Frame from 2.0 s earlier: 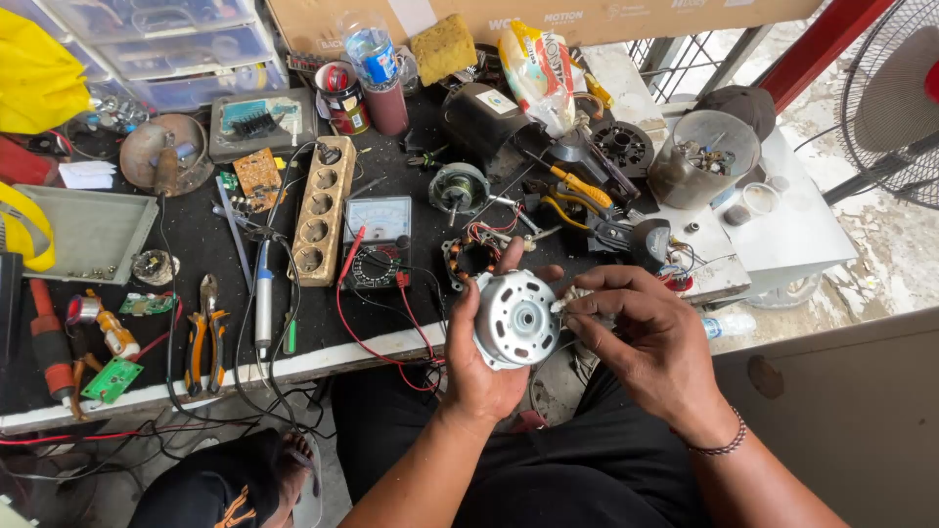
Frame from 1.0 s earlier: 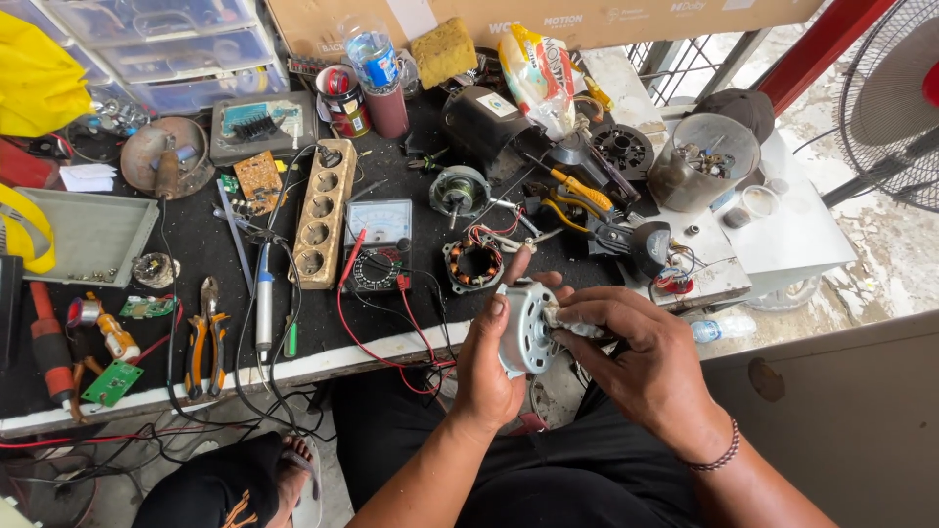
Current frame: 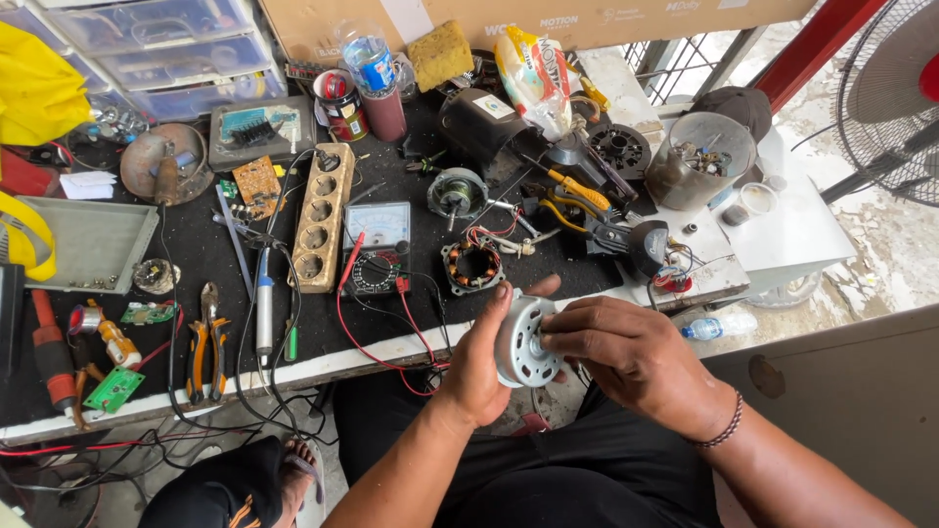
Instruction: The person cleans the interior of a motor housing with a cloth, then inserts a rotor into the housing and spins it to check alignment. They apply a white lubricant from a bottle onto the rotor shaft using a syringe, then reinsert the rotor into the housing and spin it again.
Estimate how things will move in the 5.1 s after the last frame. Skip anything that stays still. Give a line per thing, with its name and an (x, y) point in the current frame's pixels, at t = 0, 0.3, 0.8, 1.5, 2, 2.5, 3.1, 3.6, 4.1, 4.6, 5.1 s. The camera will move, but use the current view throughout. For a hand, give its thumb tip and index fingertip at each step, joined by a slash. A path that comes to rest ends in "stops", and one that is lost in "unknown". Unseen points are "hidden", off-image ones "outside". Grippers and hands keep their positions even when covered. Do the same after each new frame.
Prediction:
silver motor end cover with bearing: (528, 342) (525, 343) (525, 325) (513, 322) (499, 310) (523, 325) (519, 327) (506, 317) (537, 312) (529, 332) (535, 324)
small crumpled white cloth: (551, 324) (551, 322) (552, 320) (573, 314) (558, 313) (533, 313) (531, 311) (588, 313) (595, 301) (602, 288) (583, 307)
left hand: (501, 288)/(551, 279) (509, 280)/(566, 293) (493, 301)/(517, 250) (523, 376)/(529, 288) (436, 277)/(501, 240) (479, 284)/(534, 258) (481, 290)/(521, 265) (450, 281)/(497, 243) (475, 284)/(530, 285) (491, 296)/(545, 284) (490, 287)/(557, 299)
right hand: (559, 338)/(537, 347) (550, 339)/(527, 347) (559, 317)/(549, 306) (584, 316)/(565, 307) (569, 325)/(561, 308) (551, 325)/(531, 319) (528, 322)/(532, 321) (597, 304)/(583, 289) (566, 315)/(574, 290) (604, 288)/(596, 270) (580, 320)/(578, 302)

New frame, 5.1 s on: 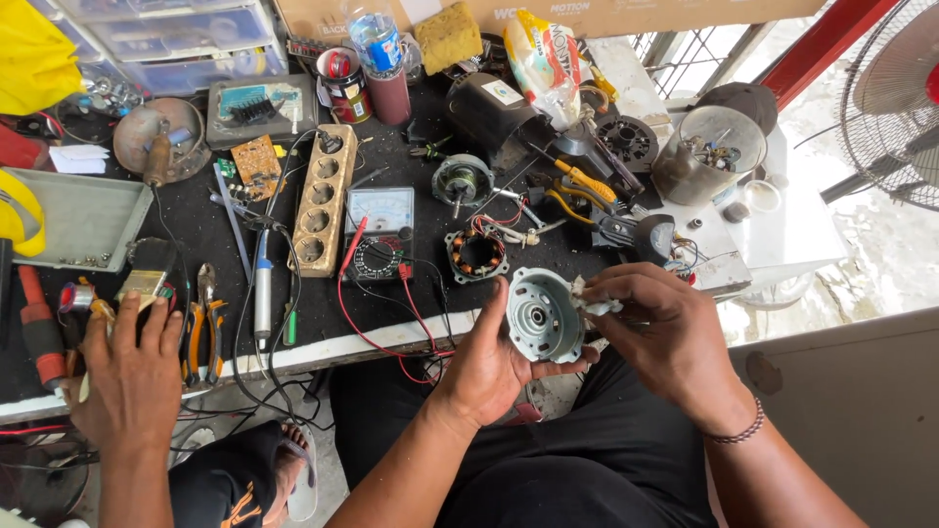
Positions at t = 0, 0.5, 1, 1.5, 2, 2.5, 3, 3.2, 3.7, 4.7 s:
silver motor end cover with bearing: (544, 315) (546, 331) (542, 328) (544, 308) (537, 303) (561, 312) (538, 319) (537, 318) (539, 323) (536, 355)
small crumpled white cloth: (594, 299) (552, 319) (566, 316) (578, 314) (583, 304) (587, 295) (592, 285) (558, 314) (536, 304) hidden
left hand: (500, 277)/(567, 290) (509, 281)/(594, 327) (525, 268)/(574, 315) (528, 285)/(553, 270) (531, 282)/(536, 266) (585, 377)/(572, 263) (483, 290)/(546, 263) (482, 282)/(555, 269) (491, 281)/(564, 286) (513, 288)/(573, 359)
right hand: (590, 312)/(589, 294) (566, 320)/(542, 305) (558, 309)/(541, 302) (580, 318)/(566, 315) (551, 302)/(545, 292) (556, 327)/(564, 346) (588, 307)/(584, 300) (575, 326)/(574, 302) (559, 314)/(550, 302) (540, 324)/(530, 327)

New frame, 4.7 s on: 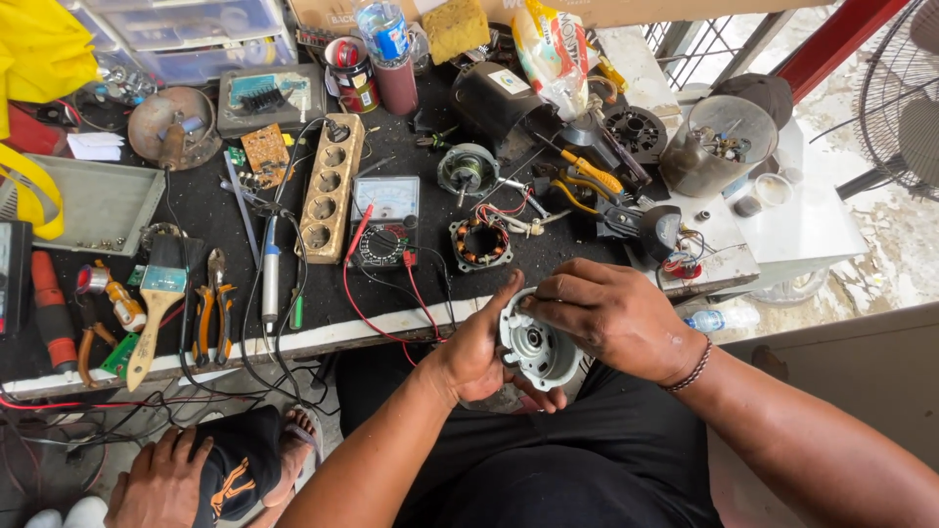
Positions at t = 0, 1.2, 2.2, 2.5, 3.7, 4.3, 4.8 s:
silver motor end cover with bearing: (537, 342) (546, 317) (540, 306) (541, 292) (520, 285) (443, 300) (452, 333)
small crumpled white cloth: hidden (537, 265) (538, 303) (523, 335) (619, 280) (575, 254) (572, 254)
left hand: (516, 275)/(574, 347) (508, 264)/(579, 305) (507, 254)/(571, 293) (503, 248)/(572, 271) (560, 326)/(518, 221) (465, 315)/(419, 272) (415, 326)/(442, 310)
right hand: (541, 310)/(532, 313) (552, 282)/(548, 261) (563, 319)/(555, 314) (535, 340)/(527, 337) (624, 293)/(624, 272) (587, 264)/(582, 246) (585, 273)/(586, 259)

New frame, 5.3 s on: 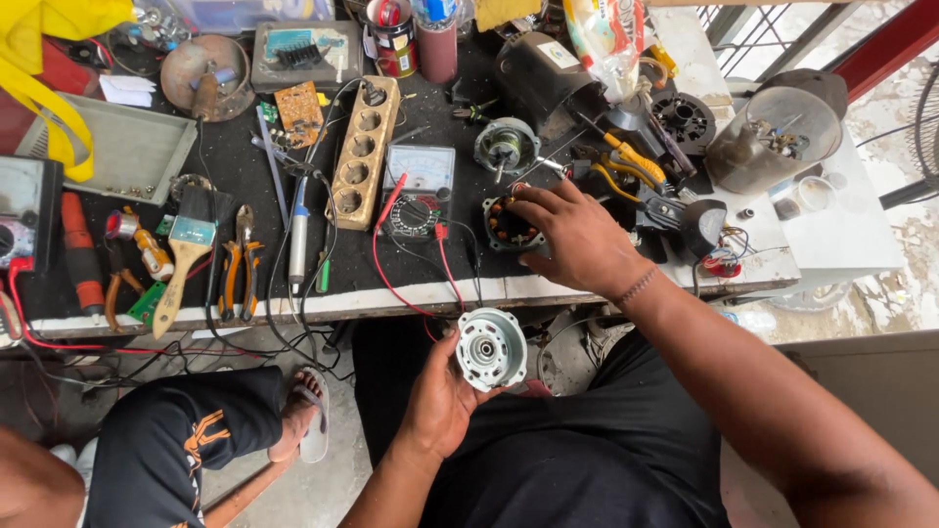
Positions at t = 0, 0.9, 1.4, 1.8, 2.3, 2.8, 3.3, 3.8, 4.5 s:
silver motor end cover with bearing: (490, 349) (489, 345) (496, 333) (482, 311) (521, 307) (604, 275) (633, 279) (610, 249) (584, 232)
silver motor housing cup: (506, 147) (506, 147) (506, 147) (506, 147) (506, 147) (511, 144) (512, 146) (476, 132) (440, 153)
rotor with steel shaft: (503, 153) (503, 153) (503, 153) (503, 153) (503, 153) (507, 151) (506, 151) (479, 138) (446, 157)
left hand: (454, 332)/(482, 323) (451, 321)/(491, 321) (457, 308)/(494, 316) (444, 283)/(491, 298) (486, 261)/(537, 293) (487, 161)/(483, 125) (493, 134)/(509, 116) (460, 113)/(471, 97) (429, 134)/(431, 111)
right hand: (523, 261)/(507, 203) (525, 224)/(551, 206) (519, 221)/(542, 213) (525, 227)/(551, 228) (527, 365)/(519, 252) (584, 328)/(619, 229) (613, 328)/(656, 235) (592, 294)/(619, 210) (571, 283)/(592, 202)

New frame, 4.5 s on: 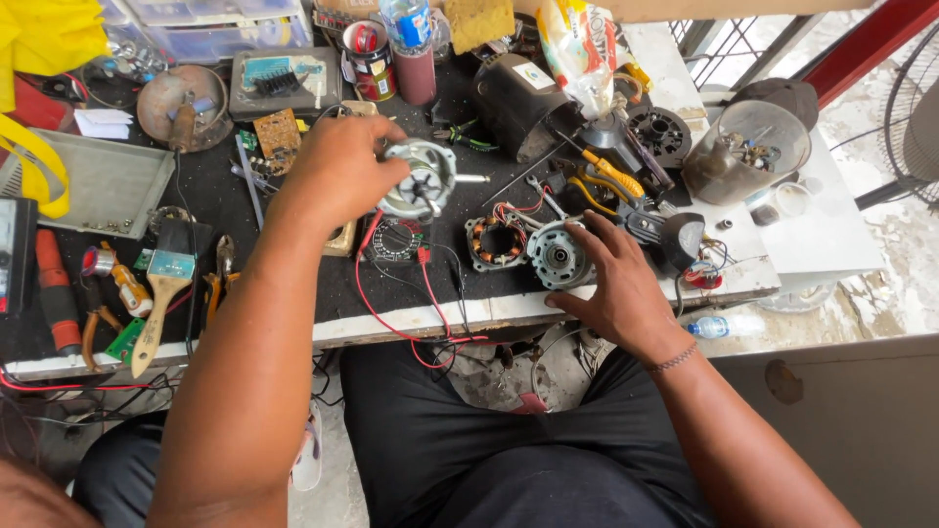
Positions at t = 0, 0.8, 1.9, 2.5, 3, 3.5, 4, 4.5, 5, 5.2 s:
silver motor housing cup: (417, 179) (574, 302) (552, 341) (569, 356) (570, 372) (570, 381) (569, 379) (563, 360) (537, 338) (537, 334)
rotor with steel shaft: (423, 183) (584, 297) (540, 328) (560, 338) (565, 359) (564, 370) (564, 367) (552, 346) (576, 378) (578, 378)
left hand: (402, 164)/(404, 140) (537, 280)/(546, 272) (575, 379)/(525, 294) (600, 402)/(526, 300) (542, 353)/(544, 322) (615, 443)/(550, 307) (606, 420)/(555, 322) (589, 417)/(558, 297) (561, 370)/(530, 288) (555, 363)/(529, 291)
right hand: (552, 303)/(568, 222) (557, 361)/(593, 253) (587, 391)/(595, 325) (600, 384)/(570, 361) (602, 399)/(570, 391) (593, 416)/(559, 384) (600, 416)/(558, 374) (598, 387)/(582, 396) (587, 389)/(561, 372) (581, 395)/(567, 369)

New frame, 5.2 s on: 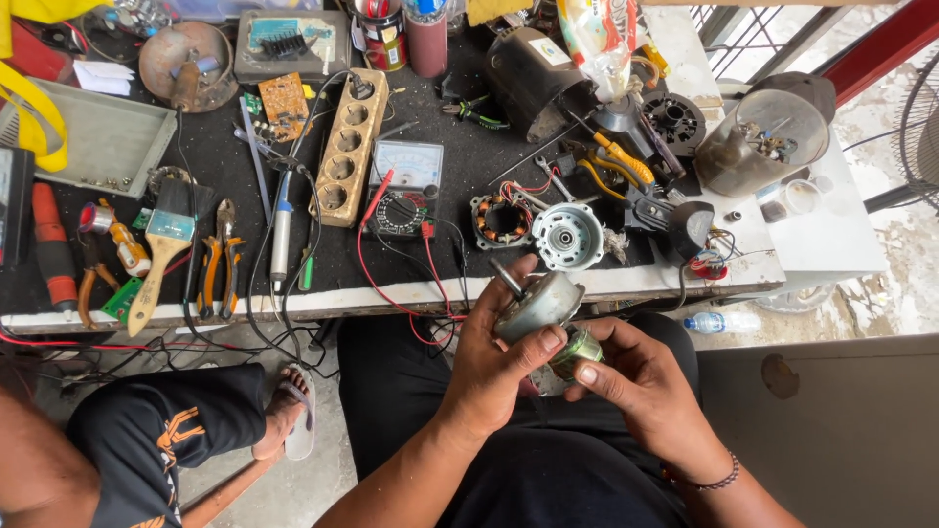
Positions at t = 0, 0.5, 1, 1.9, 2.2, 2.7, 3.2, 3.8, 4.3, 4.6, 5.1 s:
small crumpled white cloth: (616, 243) (616, 243) (614, 248) (617, 298) hidden hidden hidden (583, 343) (592, 342) (606, 313) hidden
silver motor housing cup: (538, 307) (501, 295) (504, 304) (512, 277) (533, 278) (545, 286) (543, 286) (532, 279) (541, 271) (519, 264) (540, 270)
rotor with steel shaft: (577, 353) (545, 338) (541, 330) (547, 288) (571, 285) (596, 306) (589, 308) (575, 293) (581, 287) (555, 261) (583, 268)
left hand: (556, 334)/(533, 263) (509, 308)/(505, 271) (470, 281)/(508, 277) (459, 251)/(524, 243) (483, 250)/(546, 242) (535, 257)/(547, 237) (515, 261)/(538, 238) (501, 258)/(541, 241) (495, 255)/(551, 238) (469, 244)/(524, 232) (501, 245)/(541, 230)
right hand: (580, 369)/(566, 343) (605, 277)/(626, 246) (615, 260)/(611, 232) (643, 301)/(628, 283) (595, 305)/(592, 287) (592, 305)/(584, 292) (588, 305)/(590, 296) (586, 325)/(599, 344) (559, 328)/(553, 316) (628, 305)/(619, 292) (580, 296)/(591, 271)

